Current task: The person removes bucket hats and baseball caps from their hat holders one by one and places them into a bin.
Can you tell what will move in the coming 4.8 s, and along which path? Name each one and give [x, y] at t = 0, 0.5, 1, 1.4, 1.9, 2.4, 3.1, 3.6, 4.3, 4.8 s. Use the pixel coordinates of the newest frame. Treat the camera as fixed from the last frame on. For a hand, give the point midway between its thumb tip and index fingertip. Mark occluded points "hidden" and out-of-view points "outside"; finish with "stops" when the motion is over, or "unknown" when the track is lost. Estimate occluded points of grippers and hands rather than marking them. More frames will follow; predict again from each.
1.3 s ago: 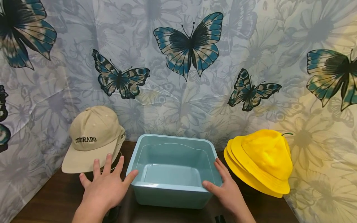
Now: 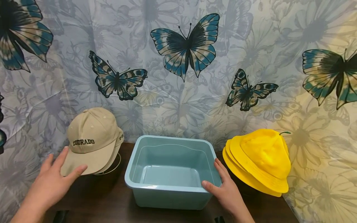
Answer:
beige COLORADO baseball cap: [90, 139] [90, 139] [90, 139] [90, 140] [89, 140] [89, 139] [88, 137] [86, 131] [83, 122] [87, 119]
left hand: [77, 155] [64, 159] [68, 167] [69, 168] [65, 165] [62, 163] [59, 161] [57, 155] [52, 148] [51, 144]

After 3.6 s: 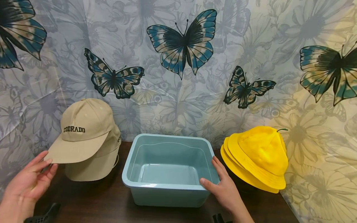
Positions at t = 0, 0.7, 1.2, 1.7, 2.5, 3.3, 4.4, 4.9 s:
beige COLORADO baseball cap: [82, 130] [78, 121] [82, 118] [97, 115] [147, 129] [171, 153] [173, 162] [174, 164]
left hand: [52, 155] [47, 148] [46, 143] [55, 131] [108, 123] [141, 135] [152, 141] [156, 143]

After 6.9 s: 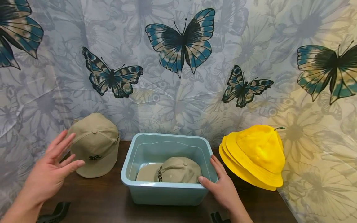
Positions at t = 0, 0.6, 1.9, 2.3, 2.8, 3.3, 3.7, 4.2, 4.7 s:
khaki baseball cap with black R logo: [95, 145] [95, 145] [95, 145] [97, 148] [96, 153] [94, 153] [92, 152] [90, 145] [93, 139]
left hand: [83, 148] [68, 162] [80, 164] [79, 169] [70, 170] [64, 166] [62, 165] [58, 160] [61, 153]

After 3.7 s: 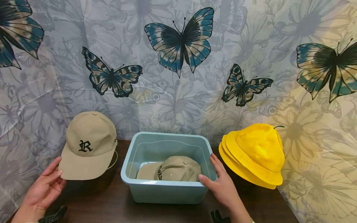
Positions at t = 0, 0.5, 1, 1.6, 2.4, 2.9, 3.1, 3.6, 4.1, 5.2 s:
khaki baseball cap with black R logo: [89, 146] [87, 138] [89, 133] [88, 122] [97, 118] [109, 120] [114, 122] [126, 127] [140, 134] [168, 151]
left hand: [63, 164] [59, 158] [62, 152] [62, 143] [69, 135] [78, 133] [82, 132] [94, 133] [109, 133] [142, 139]

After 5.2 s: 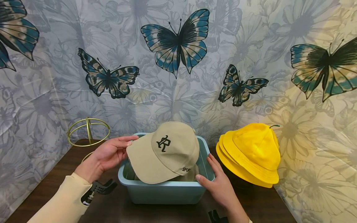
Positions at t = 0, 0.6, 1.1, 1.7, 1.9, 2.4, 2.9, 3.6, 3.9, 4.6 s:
khaki baseball cap with black R logo: [165, 152] [170, 154] [172, 154] [174, 155] [175, 155] [175, 157] [170, 167] stops
left hand: [139, 140] [146, 139] [148, 136] [152, 137] [154, 137] [155, 138] [149, 134] [143, 134] [138, 137] [130, 156]

